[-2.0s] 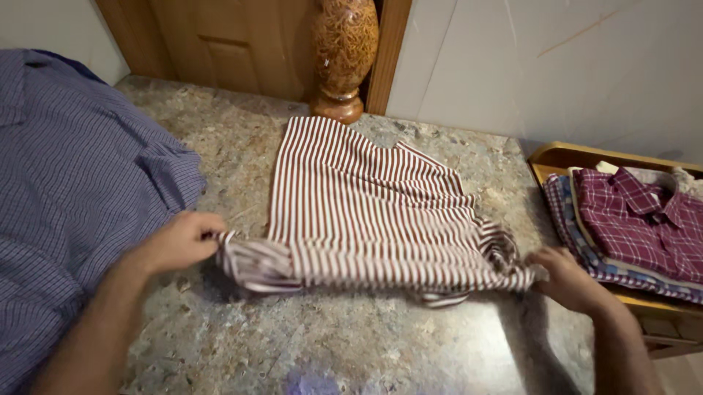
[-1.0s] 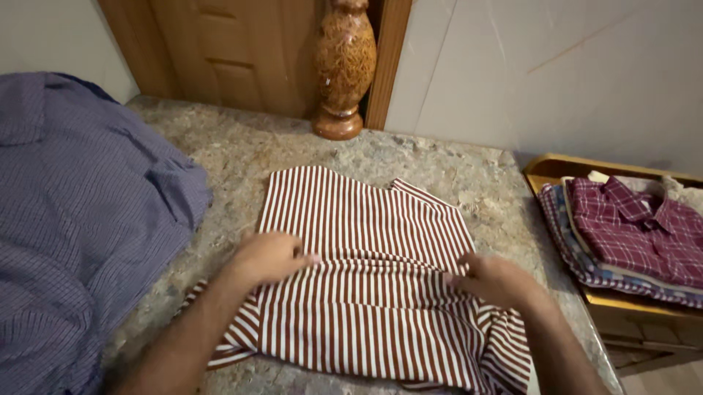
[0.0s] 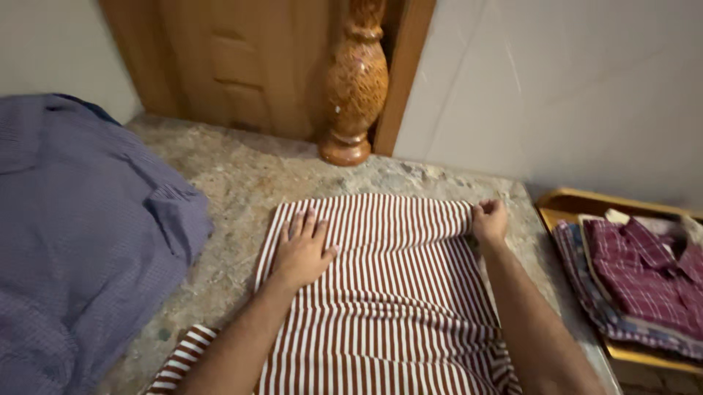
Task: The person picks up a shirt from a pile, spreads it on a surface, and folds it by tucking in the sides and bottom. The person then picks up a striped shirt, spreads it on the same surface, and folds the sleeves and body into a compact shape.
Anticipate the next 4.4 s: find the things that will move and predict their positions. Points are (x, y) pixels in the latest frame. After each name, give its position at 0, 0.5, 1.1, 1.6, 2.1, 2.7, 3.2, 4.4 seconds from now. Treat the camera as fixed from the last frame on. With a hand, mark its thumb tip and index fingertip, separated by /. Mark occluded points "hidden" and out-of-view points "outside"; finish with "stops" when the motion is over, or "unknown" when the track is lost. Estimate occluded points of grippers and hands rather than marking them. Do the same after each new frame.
red and white striped shirt: (379, 302) (367, 312) (361, 306) (367, 308) (377, 331) (374, 312) (370, 315) (372, 292)
left hand: (336, 249)/(322, 219) (305, 204)/(281, 189) (290, 187)/(286, 182) (335, 236)/(318, 209) (334, 274)/(315, 239) (341, 238)/(323, 211) (362, 268)/(348, 234) (293, 194)/(292, 189)
right hand: (478, 205)/(482, 203) (425, 258)/(442, 232) (428, 265)/(442, 251) (422, 262)/(439, 234) (440, 301)/(459, 269) (414, 251)/(427, 225) (389, 271)/(404, 239) (465, 211)/(466, 213)

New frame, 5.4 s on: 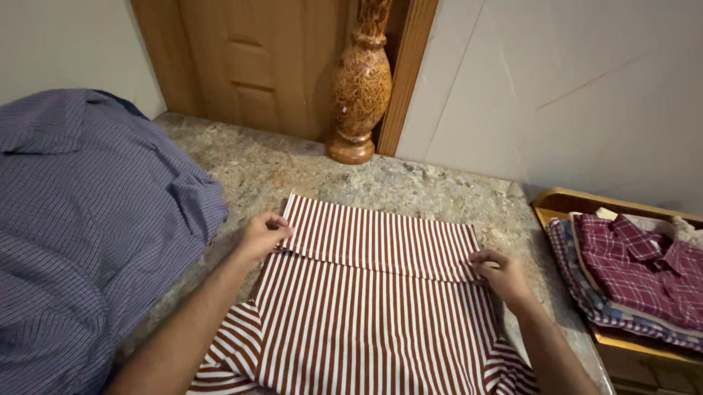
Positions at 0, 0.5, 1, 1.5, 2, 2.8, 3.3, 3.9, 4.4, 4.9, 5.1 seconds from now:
red and white striped shirt: (373, 305) (375, 303) (376, 296) (375, 295) (377, 293) (374, 293) (372, 288) (372, 290) (374, 285) (372, 252) (375, 248)
left hand: (289, 229)/(286, 226) (284, 249)/(280, 233) (285, 239)/(285, 223) (297, 214)/(289, 207) (299, 201)/(299, 189) (360, 222)/(352, 199) (362, 228)/(352, 202) (354, 231)/(336, 200) (343, 229)/(328, 200) (346, 194)/(334, 171) (347, 190)/(336, 171)
right hand: (475, 265)/(470, 260) (485, 284)/(483, 259) (479, 271)/(479, 251) (469, 247)/(478, 239) (477, 243)/(467, 222) (404, 229)/(416, 209) (415, 231)/(433, 210) (412, 241)/(432, 216) (432, 244)/(454, 223) (425, 207)/(446, 191) (432, 203)/(450, 188)

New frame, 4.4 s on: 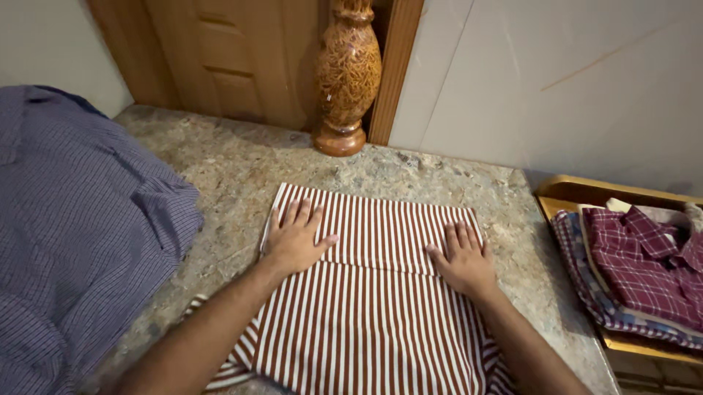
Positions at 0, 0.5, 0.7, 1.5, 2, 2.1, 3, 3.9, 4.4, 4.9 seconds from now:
red and white striped shirt: (371, 296) (368, 259) (371, 255) (376, 245) (372, 253) (372, 254) (372, 290) (372, 284) (372, 273) (367, 273)
left hand: (335, 238)/(317, 206) (337, 198)/(323, 173) (338, 194)/(325, 173) (350, 321)/(351, 293) (339, 243)/(339, 233) (349, 268)/(348, 257) (293, 286)/(290, 273) (311, 258)/(287, 222) (334, 229)/(314, 203) (290, 189)/(278, 182)
right hand: (432, 249)/(455, 224) (424, 208)/(445, 189) (430, 203)/(449, 185) (422, 324)/(421, 306) (446, 247)/(446, 236) (451, 259)/(455, 252) (526, 303)/(513, 284) (456, 275)/(482, 247) (426, 244)/(449, 220) (465, 222)/(478, 221)

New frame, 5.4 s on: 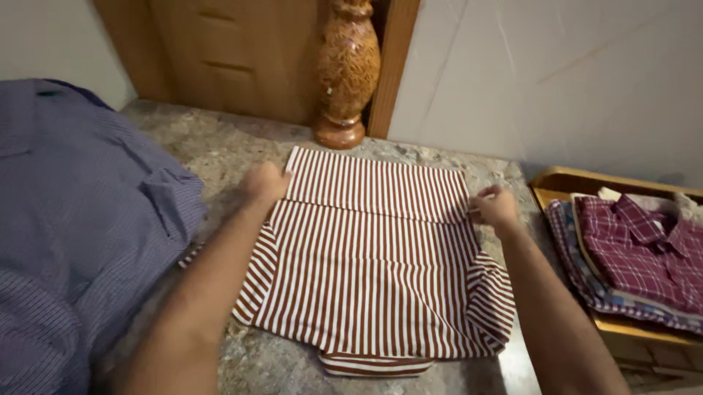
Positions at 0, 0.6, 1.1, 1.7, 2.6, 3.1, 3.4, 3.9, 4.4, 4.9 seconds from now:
red and white striped shirt: (368, 261) (368, 257) (372, 260) (370, 249) (366, 241) (368, 232) (371, 231) (368, 229) (372, 239) (377, 241)
left hand: (289, 174)/(278, 174) (285, 174)/(279, 165) (282, 203)/(271, 189) (369, 183)/(364, 159) (336, 181)/(319, 156) (339, 173)/(324, 150) (339, 174)/(326, 149) (428, 298)/(432, 258) (422, 322)/(423, 280) (291, 237)/(271, 207)
right hand: (471, 198)/(477, 197) (468, 211)/(467, 204) (480, 235)/(472, 228) (379, 184)/(393, 164) (408, 194)/(428, 175) (423, 183)/(442, 167) (490, 223)/(505, 214) (501, 256)/(512, 242) (473, 263)/(490, 237) (475, 266)/(490, 235)

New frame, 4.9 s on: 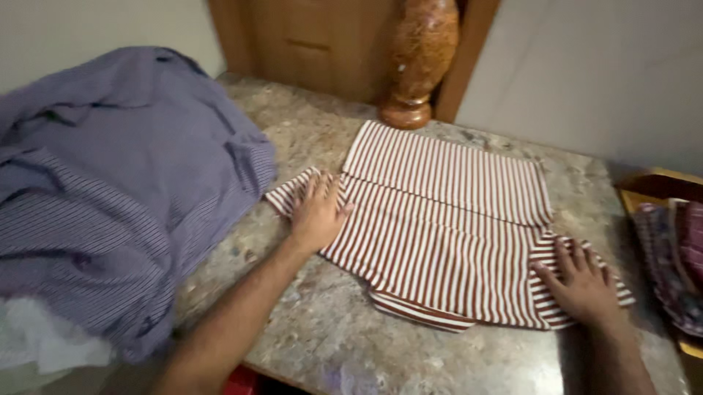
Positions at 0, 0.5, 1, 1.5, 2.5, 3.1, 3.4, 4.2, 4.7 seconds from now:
left hand: (352, 207)/(336, 177) (320, 202)/(311, 177) (350, 207)/(338, 178) (426, 265)/(427, 227) (430, 267)/(429, 232) (396, 217)/(386, 189) (323, 185)/(305, 165) (307, 169)/(302, 160) (373, 184)/(377, 167)
right hand: (537, 267)/(560, 238) (537, 272)/(559, 236) (579, 264)/(609, 253) (594, 269)/(609, 273) (552, 210)/(545, 195) (475, 248)/(496, 219) (474, 248)/(495, 219) (474, 250)/(494, 220) (472, 253)/(491, 224)

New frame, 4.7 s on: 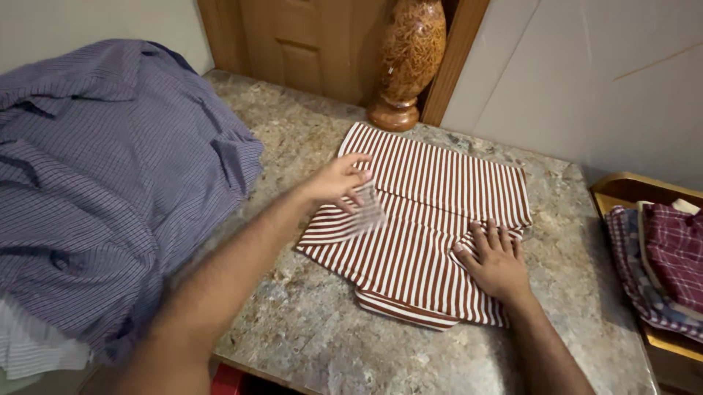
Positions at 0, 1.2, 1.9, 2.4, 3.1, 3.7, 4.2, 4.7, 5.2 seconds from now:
red and white striped shirt: (423, 225) (400, 213) (399, 219) (375, 207) (376, 205) (421, 239) (426, 249) (431, 241) (439, 263)
left hand: (364, 183)/(367, 166) (420, 230)/(409, 226) (459, 311)/(468, 300) (412, 256)/(410, 254) (386, 278)/(403, 245) (365, 243)/(352, 206) (359, 234)/(342, 215) (351, 242)/(335, 227) (373, 248)/(372, 241)
right hand: (459, 251)/(477, 222) (537, 211)/(543, 212) (519, 201)/(525, 204) (484, 152)/(486, 148) (419, 173)/(448, 160) (465, 200)/(491, 181) (446, 174)/(466, 156) (362, 163)/(377, 157) (410, 158)/(424, 148)

